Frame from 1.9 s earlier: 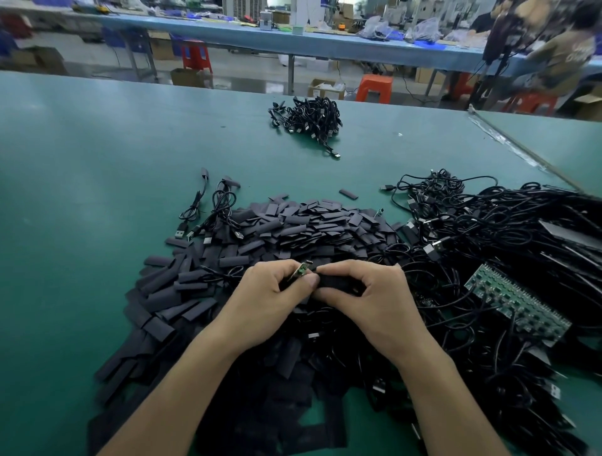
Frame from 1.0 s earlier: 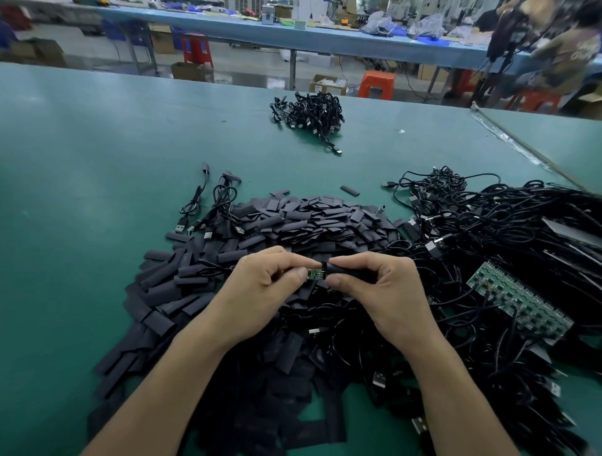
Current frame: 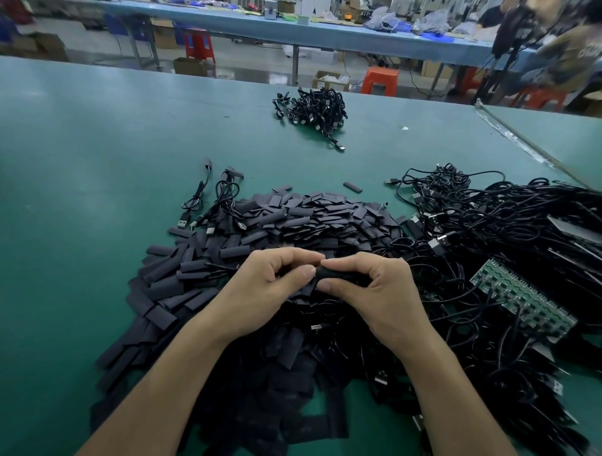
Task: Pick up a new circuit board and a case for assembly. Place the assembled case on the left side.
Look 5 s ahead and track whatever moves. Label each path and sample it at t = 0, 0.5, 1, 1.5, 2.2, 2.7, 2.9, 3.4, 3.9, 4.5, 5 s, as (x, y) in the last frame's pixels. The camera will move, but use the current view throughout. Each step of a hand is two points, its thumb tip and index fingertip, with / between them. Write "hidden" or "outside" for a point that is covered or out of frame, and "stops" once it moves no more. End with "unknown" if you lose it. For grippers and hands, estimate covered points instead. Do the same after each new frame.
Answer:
black USB cable with small green circuit board: (303, 268) (307, 268) (310, 273) (309, 276) (310, 277) (306, 277) (306, 269) (301, 270) (311, 261) (278, 175) (246, 189)
flat black sleeve case: (337, 275) (332, 270) (338, 274) (337, 277) (335, 281) (330, 270) (324, 259) (318, 262) (328, 256) (298, 163) (270, 169)
green circuit board panel with attached cables: (523, 300) (523, 300) (523, 300) (523, 300) (523, 300) (523, 300) (523, 300) (523, 300) (523, 300) (523, 300) (434, 274)
left hand: (312, 269)/(327, 256) (312, 278)/(314, 264) (304, 275)/(311, 251) (305, 280)/(305, 260) (307, 284)/(304, 266) (302, 283)/(306, 258) (301, 275)/(303, 252) (298, 277)/(299, 249) (313, 264)/(313, 264) (274, 179)/(272, 202) (241, 162)/(237, 155)
right hand: (316, 286)/(318, 261) (320, 278)/(327, 244) (321, 285)/(326, 265) (318, 284)/(320, 269) (313, 287)/(317, 272) (312, 282)/(320, 246) (327, 264)/(337, 246) (321, 269)/(328, 255) (339, 253)/(345, 247) (379, 236)/(377, 223) (489, 285)/(480, 252)

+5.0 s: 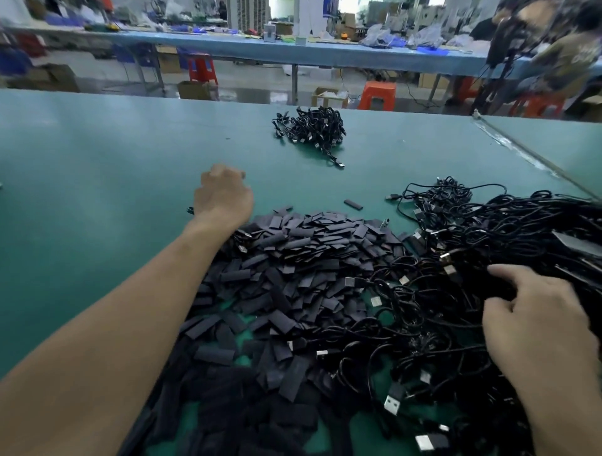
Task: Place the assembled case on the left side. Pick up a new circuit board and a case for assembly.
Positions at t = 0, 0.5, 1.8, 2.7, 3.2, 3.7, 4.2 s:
black USB cable with small green circuit board: (244, 215) (212, 231) stops
flat black sleeve case: (265, 193) (239, 199) stops
green circuit board panel with attached cables: (438, 294) (368, 275) (365, 300) (365, 296) (359, 293) (366, 301) (384, 285)
black USB cable with small green circuit board: hidden hidden (357, 295) (355, 288) (347, 278) (351, 282) (331, 253)
left hand: (241, 184)/(237, 178) (362, 307)/(372, 281) (367, 306)/(359, 301) (359, 295)/(356, 293) (356, 290)/(350, 286) (361, 294)/(353, 292) (332, 247)/(340, 254)
right hand: (496, 304)/(484, 269) (353, 288)/(352, 244) (360, 293)/(358, 298) (368, 280)/(361, 290) (351, 274)/(350, 285) (357, 275)/(350, 286) (399, 249)/(397, 258)

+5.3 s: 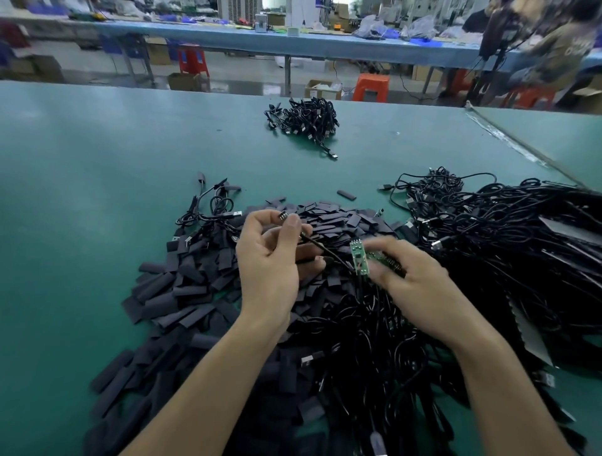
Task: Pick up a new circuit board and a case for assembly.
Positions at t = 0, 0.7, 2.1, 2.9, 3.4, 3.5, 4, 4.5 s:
green circuit board panel with attached cables: (386, 260) (468, 277) (425, 291) stops
black USB cable with small green circuit board: (293, 227) (293, 190) (308, 273) (312, 279) (310, 289) (309, 289) (291, 262) (289, 256)
flat black sleeve case: hidden hidden (329, 264) (337, 279) (339, 282) (338, 282) hidden hidden
black cable with narrow green circuit board: (359, 258) (317, 341) stops
left hand: (291, 216)/(287, 221) (290, 191)/(296, 190) (307, 270)/(319, 267) (315, 271)/(324, 284) (318, 270)/(327, 286) (319, 269)/(325, 289) (288, 266)/(300, 251) (283, 261)/(289, 251)
right hand: (361, 255)/(349, 251) (372, 250)/(357, 230) (336, 270)/(332, 255) (320, 291)/(318, 267) (318, 289)/(316, 272) (319, 287)/(318, 268) (314, 273)/(328, 262) (296, 263)/(314, 263)

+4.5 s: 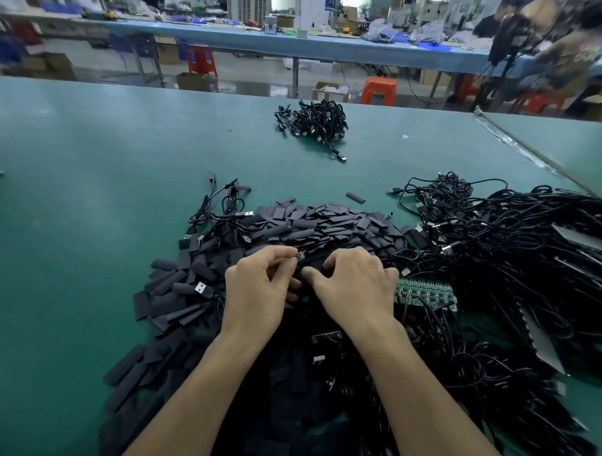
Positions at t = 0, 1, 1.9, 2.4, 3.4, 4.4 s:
black USB cable with small green circuit board: (299, 257) (316, 274) (319, 279) (322, 274) stops
flat black sleeve case: hidden (338, 276) (354, 284) (347, 288) (346, 289) (346, 273)
left hand: (293, 261)/(299, 251) (312, 283)/(316, 271) (305, 279)/(322, 272) (302, 283)/(318, 287) (323, 278)/(327, 292) (317, 272)/(327, 286)
right hand: (305, 264)/(324, 264) (326, 285)/(326, 262) (334, 294)/(335, 273) (326, 298)/(328, 271) (322, 301)/(325, 280) (330, 284)/(334, 264)

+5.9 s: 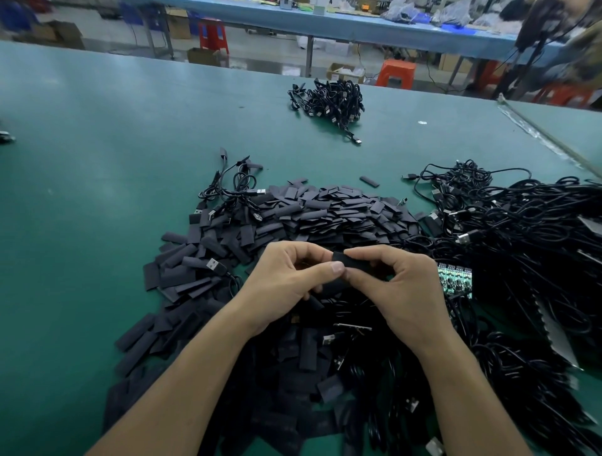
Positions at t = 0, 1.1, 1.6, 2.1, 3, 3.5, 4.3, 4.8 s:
black USB cable with small green circuit board: hidden (333, 244) (335, 246) (327, 258) (328, 272) (330, 274) (326, 273) (325, 269)
flat black sleeve case: (353, 262) (349, 259) (350, 264) (359, 261) (356, 274) (356, 272) (350, 278) (350, 270)
left hand: (342, 265)/(338, 267) (343, 264)/(339, 250) (344, 265)/(340, 251) (325, 267)/(331, 253) (320, 272)/(330, 267) (319, 277)/(326, 270) (329, 279)/(318, 256) (323, 278)/(324, 273)
right hand: (339, 273)/(343, 252) (343, 271)/(341, 248) (342, 276)/(342, 253) (342, 274)/(347, 250) (343, 282)/(342, 263) (345, 280)/(340, 262) (335, 285)/(329, 268) (344, 281)/(340, 262)

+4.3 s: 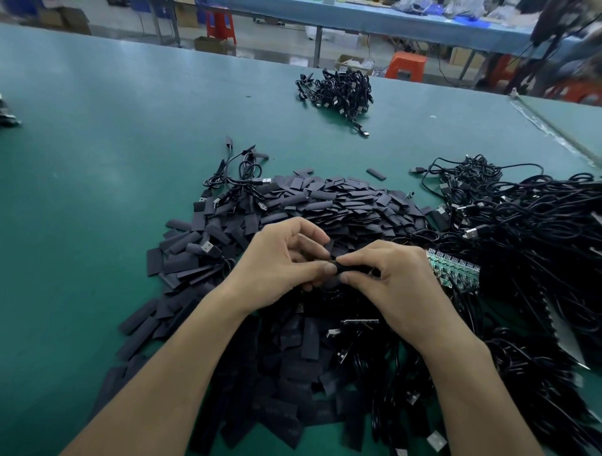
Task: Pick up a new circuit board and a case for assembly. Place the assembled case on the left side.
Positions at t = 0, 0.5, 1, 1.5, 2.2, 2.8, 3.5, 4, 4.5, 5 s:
green circuit board panel with attached cables: (453, 270) (453, 270) (453, 270) (453, 270) (453, 270) (453, 270) (453, 270) (453, 270) (453, 270) (439, 260)
black USB cable with small green circuit board: (331, 263) (330, 259) (328, 257) (327, 256) (328, 260) (324, 260) (320, 252) (327, 246) (334, 239) (266, 136)
flat black sleeve case: (355, 269) (356, 261) (351, 258) (350, 258) (351, 265) (345, 266) (334, 243) (341, 239) (353, 237) (280, 131)
left hand: (334, 270)/(324, 246) (328, 269)/(329, 264) (319, 258)/(326, 265) (319, 257)/(328, 259) (323, 261)/(321, 251) (325, 264)/(326, 255) (316, 249)/(320, 226) (332, 254)/(327, 231) (338, 251)/(334, 240) (257, 136)/(262, 158)
right hand: (339, 276)/(335, 258) (349, 272)/(346, 253) (345, 267)/(340, 250) (344, 265)/(340, 250) (338, 268)/(334, 254) (334, 272)/(328, 256) (333, 263)/(343, 226) (345, 255)/(350, 227) (365, 237)/(371, 239) (425, 253)/(421, 239)

